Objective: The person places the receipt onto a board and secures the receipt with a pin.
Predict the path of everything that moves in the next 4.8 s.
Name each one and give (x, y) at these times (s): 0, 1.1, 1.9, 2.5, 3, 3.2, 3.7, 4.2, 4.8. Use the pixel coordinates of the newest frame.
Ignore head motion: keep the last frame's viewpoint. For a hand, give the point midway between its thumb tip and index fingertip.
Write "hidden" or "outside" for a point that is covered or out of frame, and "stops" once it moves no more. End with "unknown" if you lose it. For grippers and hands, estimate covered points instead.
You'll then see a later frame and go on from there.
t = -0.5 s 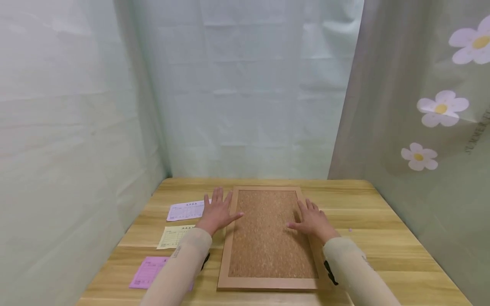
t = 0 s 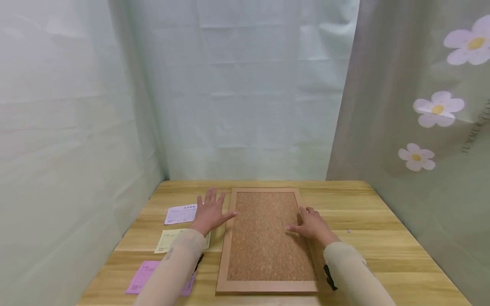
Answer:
left hand: (222, 203) (211, 198) (189, 189) (170, 192) (160, 197) (158, 200) (155, 206) (153, 210) (154, 219)

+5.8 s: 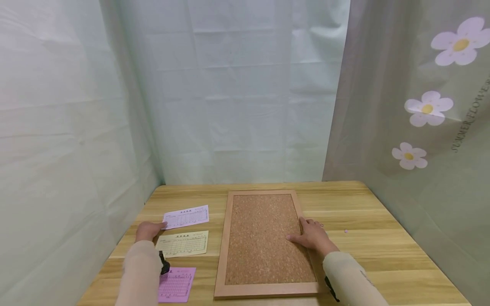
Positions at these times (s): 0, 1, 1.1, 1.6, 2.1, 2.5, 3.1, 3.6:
pale lavender-white receipt: (186, 217) (188, 217) (188, 216) (187, 207) (196, 192) (211, 187) (233, 185) (243, 187)
left hand: (151, 228) (152, 226) (153, 224) (155, 213) (164, 200) (179, 194) (201, 192) (213, 193)

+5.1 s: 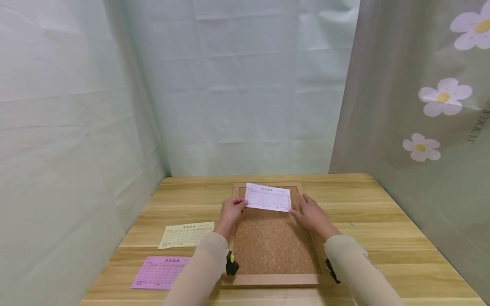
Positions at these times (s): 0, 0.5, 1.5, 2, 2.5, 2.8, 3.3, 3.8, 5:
pale lavender-white receipt: (268, 197) (269, 202) (270, 205) (269, 209) stops
right hand: (287, 202) (280, 210) (275, 221) unknown

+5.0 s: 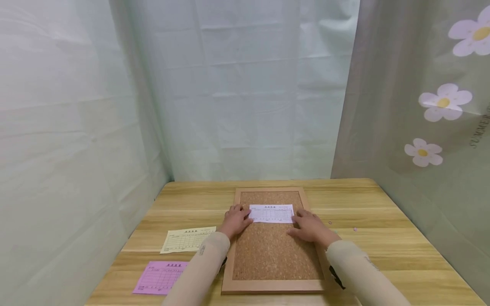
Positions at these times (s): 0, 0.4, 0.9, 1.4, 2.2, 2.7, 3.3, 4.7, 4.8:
right hand: (283, 224) (290, 216) (301, 209) (316, 208) (325, 213) (326, 219) stops

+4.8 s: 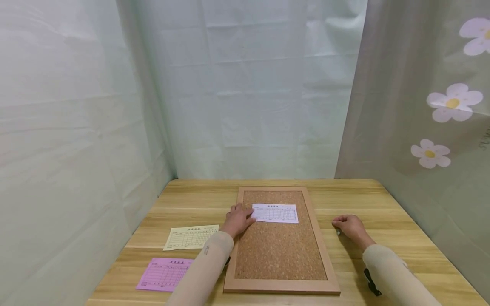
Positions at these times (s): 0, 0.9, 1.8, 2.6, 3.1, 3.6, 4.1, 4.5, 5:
small purple pushpin: (333, 223) (333, 219) (334, 216) (331, 215) (330, 213) (331, 213) (328, 210) (325, 207) (315, 203)
right hand: (327, 223) (326, 218) (326, 216) (325, 215) (324, 214) (324, 215) (321, 212) (318, 209) (308, 203)

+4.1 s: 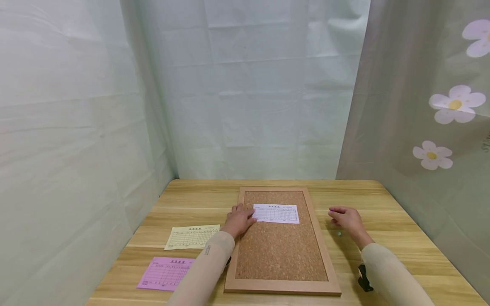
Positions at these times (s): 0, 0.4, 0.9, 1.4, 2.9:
small purple pushpin: (329, 211) (326, 208) (316, 204) (304, 201) (281, 199)
right hand: (322, 212) (319, 209) (309, 204) (297, 202) (274, 201)

